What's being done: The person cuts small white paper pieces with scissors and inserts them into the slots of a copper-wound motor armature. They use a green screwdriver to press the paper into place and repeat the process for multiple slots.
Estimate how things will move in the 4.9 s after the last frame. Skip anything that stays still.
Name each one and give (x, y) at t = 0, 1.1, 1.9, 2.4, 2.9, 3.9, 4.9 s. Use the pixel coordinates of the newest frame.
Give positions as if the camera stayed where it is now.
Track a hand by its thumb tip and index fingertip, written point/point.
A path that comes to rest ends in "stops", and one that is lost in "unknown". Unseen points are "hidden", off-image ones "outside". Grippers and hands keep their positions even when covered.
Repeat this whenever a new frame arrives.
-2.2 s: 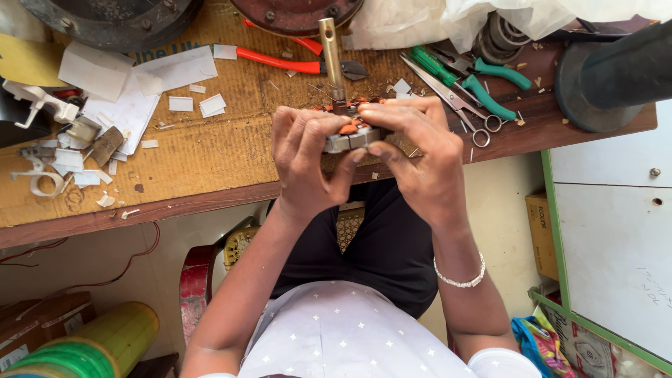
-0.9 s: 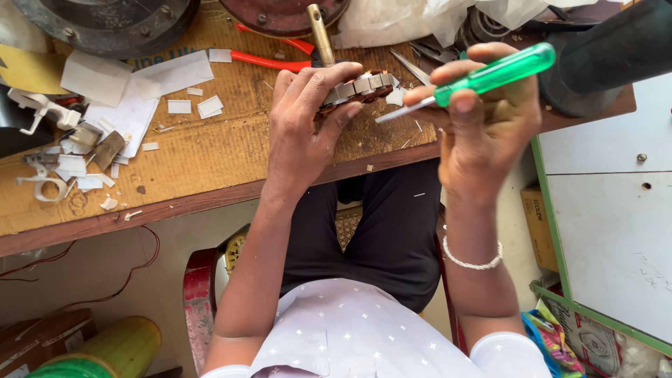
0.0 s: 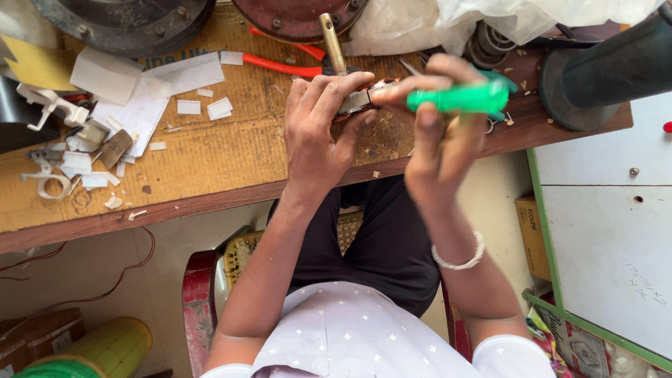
copper-wound motor armature with shaft: (352, 101) (357, 119) (349, 111) (343, 103) (321, 86) (336, 80) (328, 77)
green-handled screwdriver: (441, 101) (451, 110) (452, 75) (431, 65) (409, 105) stops
left hand: (375, 116)/(368, 75) (377, 140)/(377, 94) (363, 134)/(355, 96) (347, 121)/(342, 81) (308, 97)/(295, 60) (350, 92)/(354, 35) (309, 116)/(320, 77)
right hand: (425, 114)/(438, 73) (451, 115)/(443, 89) (466, 73)/(449, 62) (432, 58)/(449, 31) (360, 87)/(361, 49) (358, 99)/(361, 74) (347, 78)/(352, 72)

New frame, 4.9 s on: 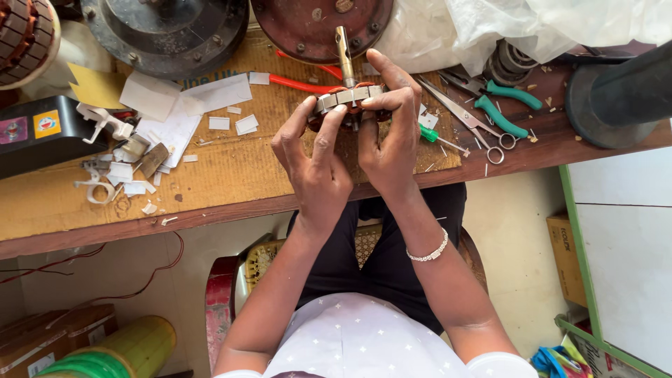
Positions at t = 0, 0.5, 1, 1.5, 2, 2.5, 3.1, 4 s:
green-handled screwdriver: (430, 135) (430, 135) (430, 135) (430, 135) (486, 106) (468, 97) stops
steel scissors: (466, 119) (466, 119) (466, 119) (464, 113) (493, 131) (490, 129) (492, 142) (491, 150)
small white paper piece: (418, 109) (418, 109) (418, 109) (418, 109) (435, 113) (397, 143) (389, 133) (387, 143)
left hand: (331, 140)/(342, 107) (327, 126)/(303, 68) (359, 116)/(365, 84) (363, 120)/(364, 98) (438, 162)/(427, 118) (409, 189)/(390, 152) (388, 198)/(382, 136) (379, 154)/(378, 142)
right hand: (369, 107)/(373, 103) (355, 116)/(366, 107) (351, 116)/(375, 104) (463, 121)/(461, 107) (505, 126)/(517, 119) (512, 172)/(525, 159) (505, 181)/(520, 157) (506, 185)/(515, 159)

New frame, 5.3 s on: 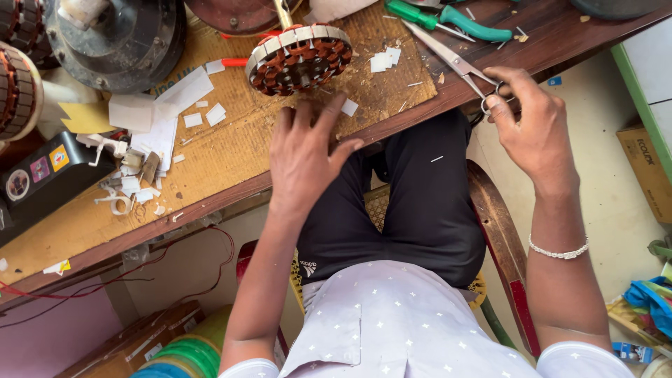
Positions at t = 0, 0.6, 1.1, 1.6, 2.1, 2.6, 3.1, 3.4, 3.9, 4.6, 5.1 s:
steel scissors: (461, 66) (488, 110) (380, 186) (376, 192) (379, 195) (431, 75) (381, 59) stops
small white paper piece: (350, 107) (349, 152) (359, 161) (365, 161) (363, 157) (364, 168) (359, 178) (354, 183) (373, 216) (363, 189) (368, 195)
left hand: (359, 142)/(337, 97) (343, 150)/(340, 145) (353, 158)/(355, 154) (358, 157)/(362, 158) (358, 151)/(362, 153) (355, 173)/(364, 163) (353, 182)/(356, 177) (351, 185)/(351, 186) (369, 214)/(373, 213) (360, 201)/(352, 195) (364, 199)/(364, 194)
right hand: (489, 98)/(490, 68) (447, 172)/(445, 157) (386, 256)/(379, 226) (385, 255)/(374, 223) (397, 242)/(387, 223) (473, 123)/(481, 87) (383, 157)/(377, 132) (366, 187)/(363, 176) (380, 218)/(379, 213) (367, 187)/(368, 181) (373, 197)/(378, 178)

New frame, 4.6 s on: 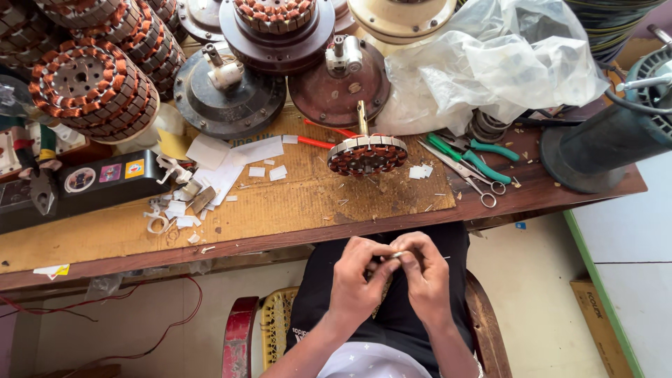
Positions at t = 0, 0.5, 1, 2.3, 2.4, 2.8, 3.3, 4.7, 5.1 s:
copper-wound motor armature with shaft: (366, 154) (366, 154) (366, 154) (366, 154) (366, 154) (366, 154) (369, 153) (382, 152) (386, 150)
small white paper piece: (397, 254) (400, 260) (379, 265) (376, 268) (373, 273) (390, 263) (397, 147) (388, 142) (391, 144)
left hand: (394, 263)/(390, 256) (396, 262)/(398, 258) (374, 265)/(376, 263) (374, 269)/(372, 261) (379, 281)/(376, 264) (390, 276)/(387, 266) (368, 158)/(359, 129) (382, 147)/(385, 127) (386, 150)/(389, 132)
right hand: (398, 255)/(397, 251) (401, 263)/(406, 251) (385, 268)/(387, 260) (378, 275)/(381, 268) (380, 276)/(382, 271) (399, 272)/(397, 272) (400, 146)/(404, 143) (391, 144)/(395, 137) (400, 148)/(397, 139)

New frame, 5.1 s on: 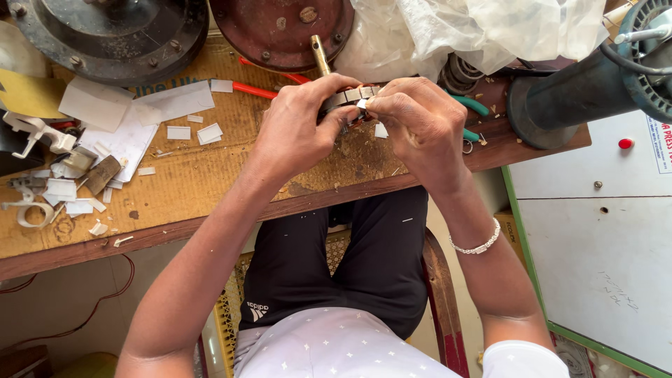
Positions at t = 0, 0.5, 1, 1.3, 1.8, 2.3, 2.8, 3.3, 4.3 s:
copper-wound motor armature with shaft: (346, 100) (346, 98) (343, 127) (339, 140) (339, 142) (335, 140) (338, 139) (387, 126) (343, 139)
small white paper piece: (362, 104) (361, 100) (362, 139) (359, 153) (348, 154) hidden hidden hidden hidden
left hand: (353, 110)/(357, 83) (356, 108)/(356, 80) (361, 152)/(360, 106) (359, 165)/(336, 121) (351, 156)/(331, 123) (349, 150)/(330, 128) (352, 152)/(332, 131) (384, 130)/(373, 102) (289, 175)/(256, 140)
right hand: (373, 108)/(371, 99) (373, 104)/(366, 96) (355, 139)/(367, 123) (355, 163)/(362, 118) (347, 158)/(351, 121) (348, 150)/(350, 119) (351, 155)/(355, 124) (413, 208)/(410, 190) (439, 229)/(430, 222)

